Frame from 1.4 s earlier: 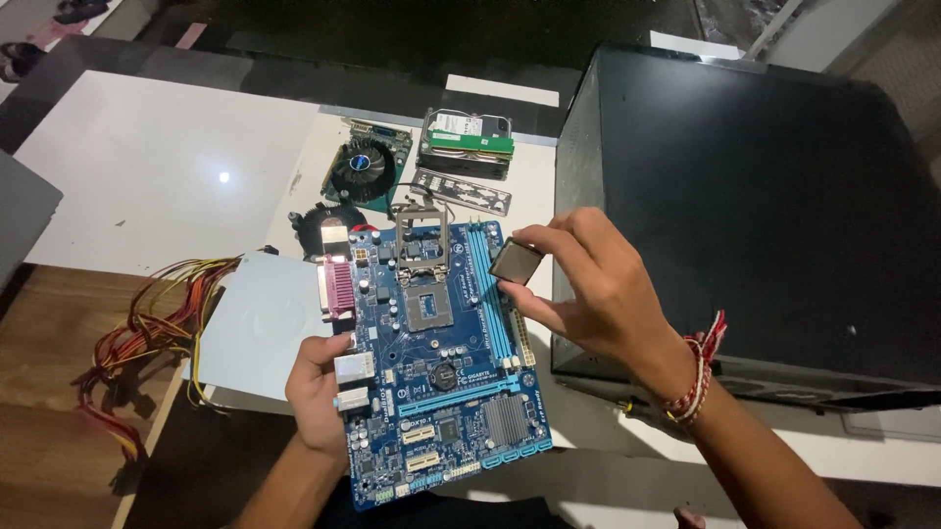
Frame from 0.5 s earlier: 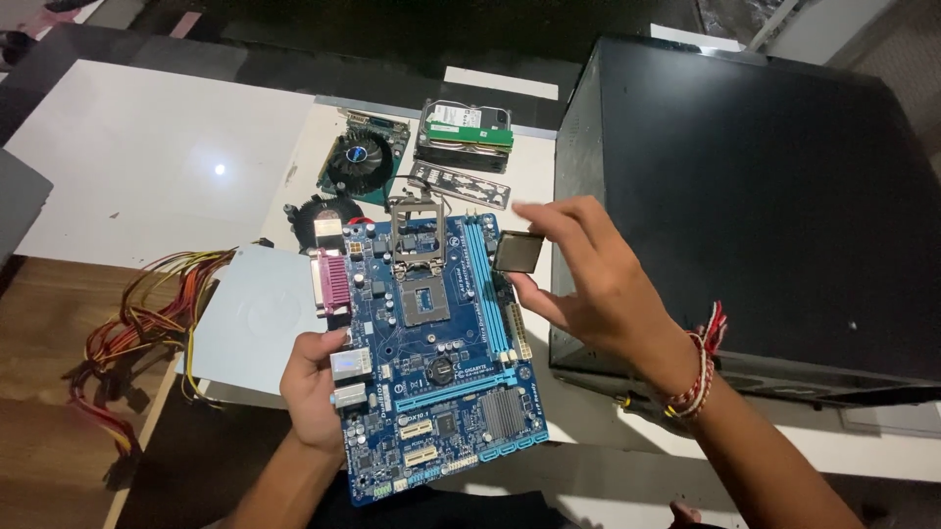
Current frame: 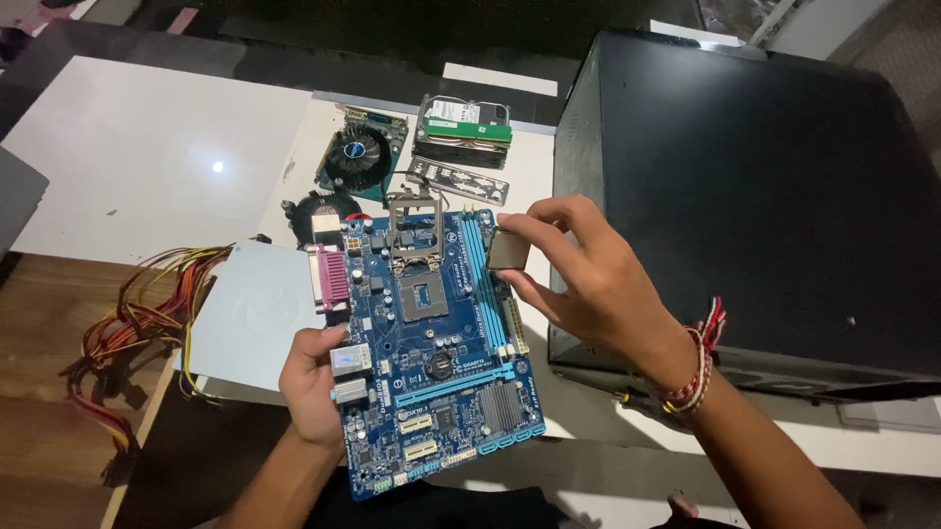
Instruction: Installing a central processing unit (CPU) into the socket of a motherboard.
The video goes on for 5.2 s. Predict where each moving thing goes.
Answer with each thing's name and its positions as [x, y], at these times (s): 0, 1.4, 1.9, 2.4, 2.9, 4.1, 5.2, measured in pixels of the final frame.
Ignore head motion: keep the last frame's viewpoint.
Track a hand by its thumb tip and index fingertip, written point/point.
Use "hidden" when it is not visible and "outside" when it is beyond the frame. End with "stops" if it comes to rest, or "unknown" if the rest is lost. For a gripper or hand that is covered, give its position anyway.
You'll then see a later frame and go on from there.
square silver CPU chip: [509, 250] [505, 263] [510, 270] [513, 257] [448, 281] [455, 269] [420, 271]
left hand: [351, 359]/[342, 339] [346, 357]/[339, 340] [349, 358]/[342, 340] [355, 365]/[361, 348] [353, 365]/[355, 345] [344, 358]/[336, 341] [343, 354]/[339, 335]
right hand: [504, 275]/[508, 219] [507, 299]/[494, 236] [519, 297]/[494, 245] [513, 284]/[502, 229] [441, 307]/[439, 250] [448, 296]/[446, 240] [418, 294]/[403, 246]

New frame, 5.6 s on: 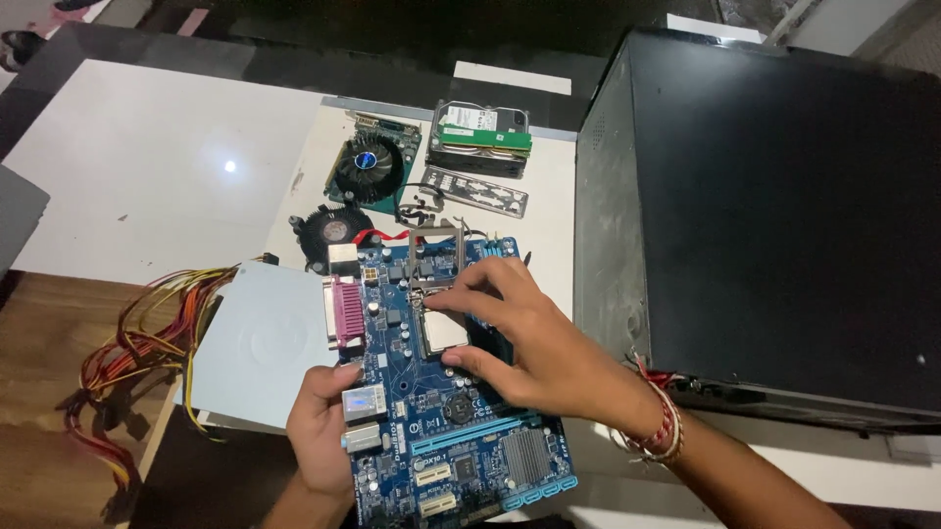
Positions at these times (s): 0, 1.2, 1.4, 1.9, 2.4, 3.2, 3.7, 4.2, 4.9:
blue motherboard: [448, 388] [453, 390] [464, 394] stops
left hand: [361, 399]/[355, 377] [366, 399]/[360, 381] [368, 393]/[378, 369] [377, 370]/[404, 349] [380, 400]/[381, 373] [377, 392]/[382, 368] [377, 366]/[411, 346] [381, 399]/[381, 372] [379, 403]/[380, 375]
right hand: [445, 356]/[423, 301] [442, 356]/[427, 306] [453, 348]/[436, 300] [452, 347]/[434, 306] [451, 353]/[434, 312] stops

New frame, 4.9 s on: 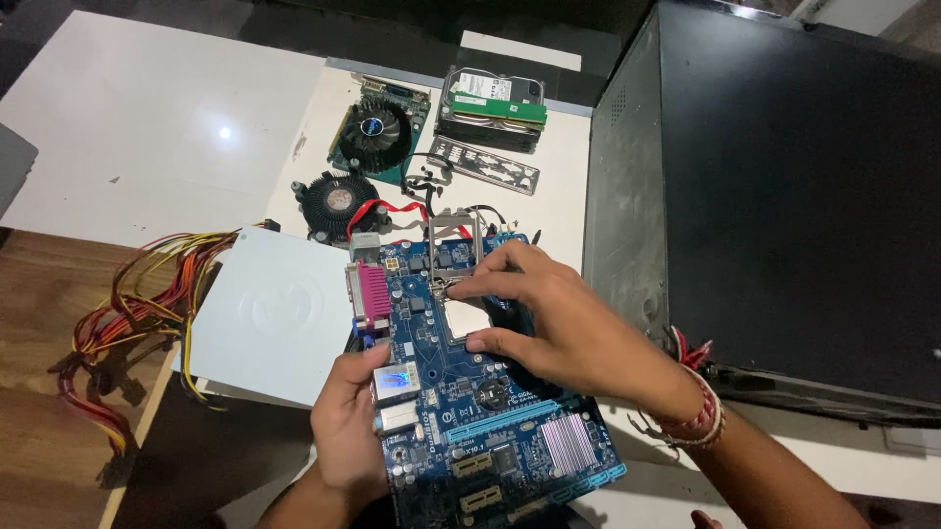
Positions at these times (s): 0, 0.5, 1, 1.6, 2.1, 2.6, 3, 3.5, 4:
left hand: [385, 383]/[386, 354] [388, 389]/[383, 361] [385, 389]/[383, 361] [392, 396]/[383, 366] [386, 402]/[380, 370] [382, 399]/[380, 375] [381, 399]/[382, 376] [371, 358]/[429, 338] [368, 385]/[375, 361]

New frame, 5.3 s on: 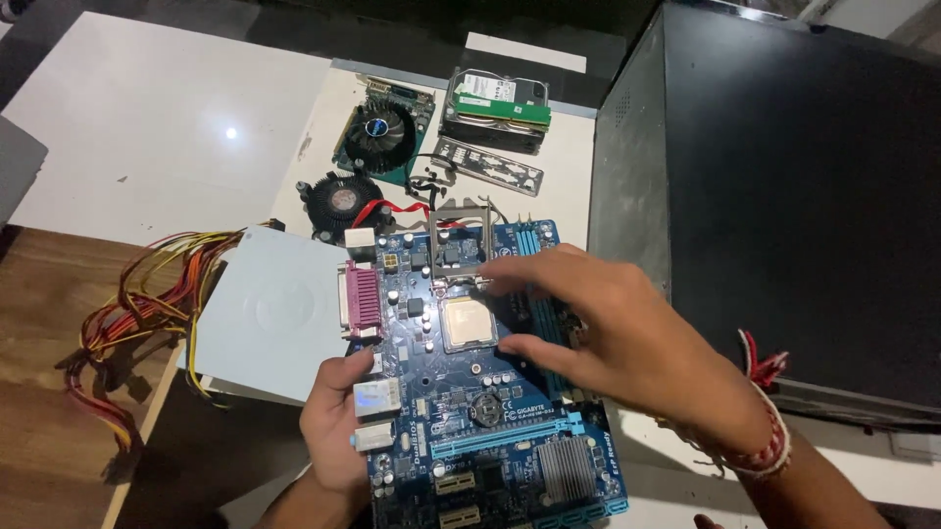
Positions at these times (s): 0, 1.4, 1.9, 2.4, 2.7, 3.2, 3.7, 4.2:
blue motherboard: [475, 385] [476, 387] [476, 388] [476, 387] [480, 394] [487, 400] stops
square silver CPU chip: [468, 323] [464, 329] [464, 328] [465, 330] [477, 331] [486, 339] stops
left hand: [365, 358]/[402, 337] [363, 374]/[371, 362] [371, 390]/[370, 366] [368, 382]/[373, 365] [380, 396]/[379, 368] [381, 395]/[387, 368] [375, 396]/[387, 366] [385, 398]/[388, 371]
right hand: [505, 353]/[479, 274] [516, 350]/[467, 324] [504, 340]/[461, 334] [503, 345]/[465, 331] [518, 270]/[498, 228] [502, 245]/[491, 215] [503, 255]/[502, 233] [507, 251]/[502, 227]

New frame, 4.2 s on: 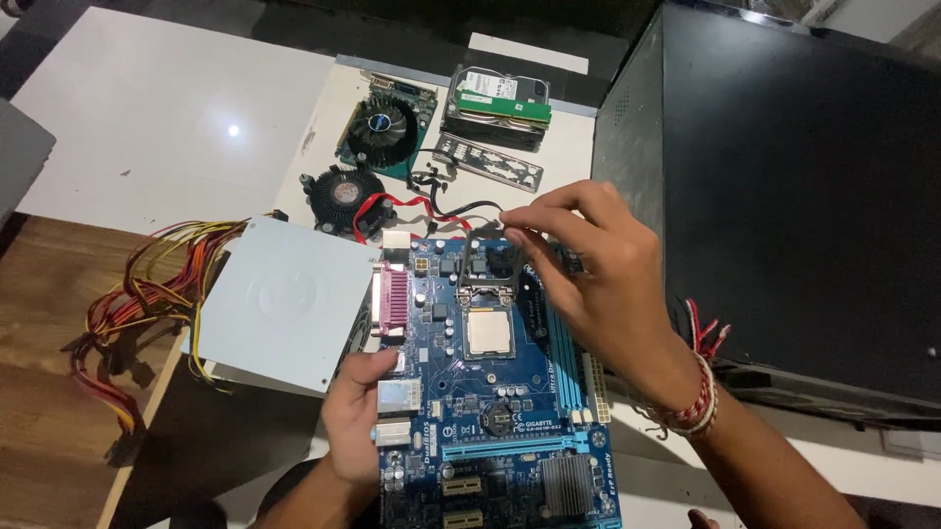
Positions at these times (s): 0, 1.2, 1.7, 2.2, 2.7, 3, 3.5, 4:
blue motherboard: [490, 392] [467, 364] [451, 346] [463, 344] [464, 346] [464, 345] [467, 351] [474, 376]
square silver CPU chip: [488, 332] [458, 302] [444, 290] [448, 287] [447, 290] [448, 288] [456, 292] [474, 317]
left hand: [387, 388]/[391, 360] [371, 345]/[395, 331] [373, 329]/[409, 295] [384, 324]/[427, 297] [394, 329]/[419, 290] [393, 325]/[422, 307] [405, 337]/[428, 294] [393, 353]/[396, 375]
right hand: [511, 237]/[507, 213] [514, 313]/[462, 296] [514, 298]/[446, 290] [512, 298]/[453, 278] [510, 295]/[451, 278] [512, 297]/[451, 277] [516, 301]/[461, 300] [517, 241]/[511, 193]

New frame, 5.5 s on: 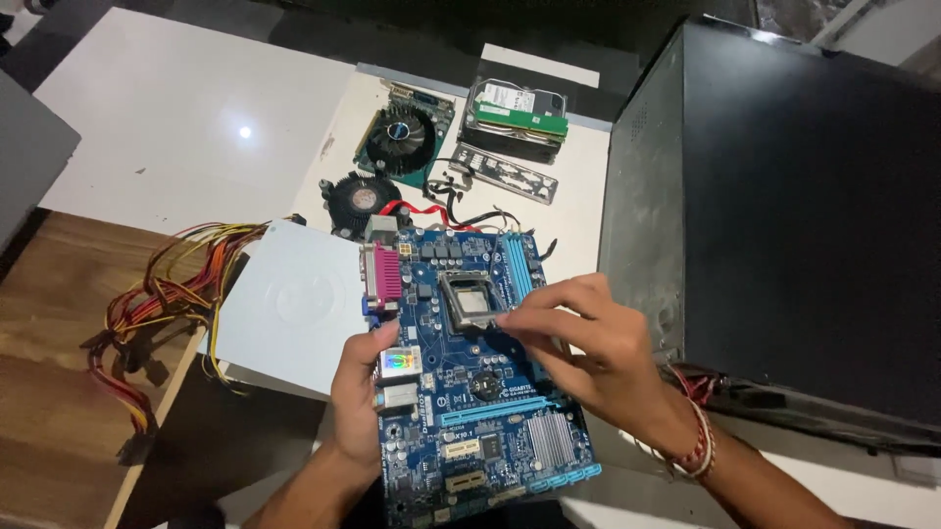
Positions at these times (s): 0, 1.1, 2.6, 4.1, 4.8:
left hand: [391, 326]/[446, 317] [388, 315]/[441, 305] [390, 334]/[429, 341] [391, 329]/[448, 314] [386, 327]/[431, 319]
right hand: [512, 339]/[503, 318] [510, 357]/[485, 326] [522, 256]/[518, 208] [479, 337]/[468, 286] [527, 265]/[532, 217]

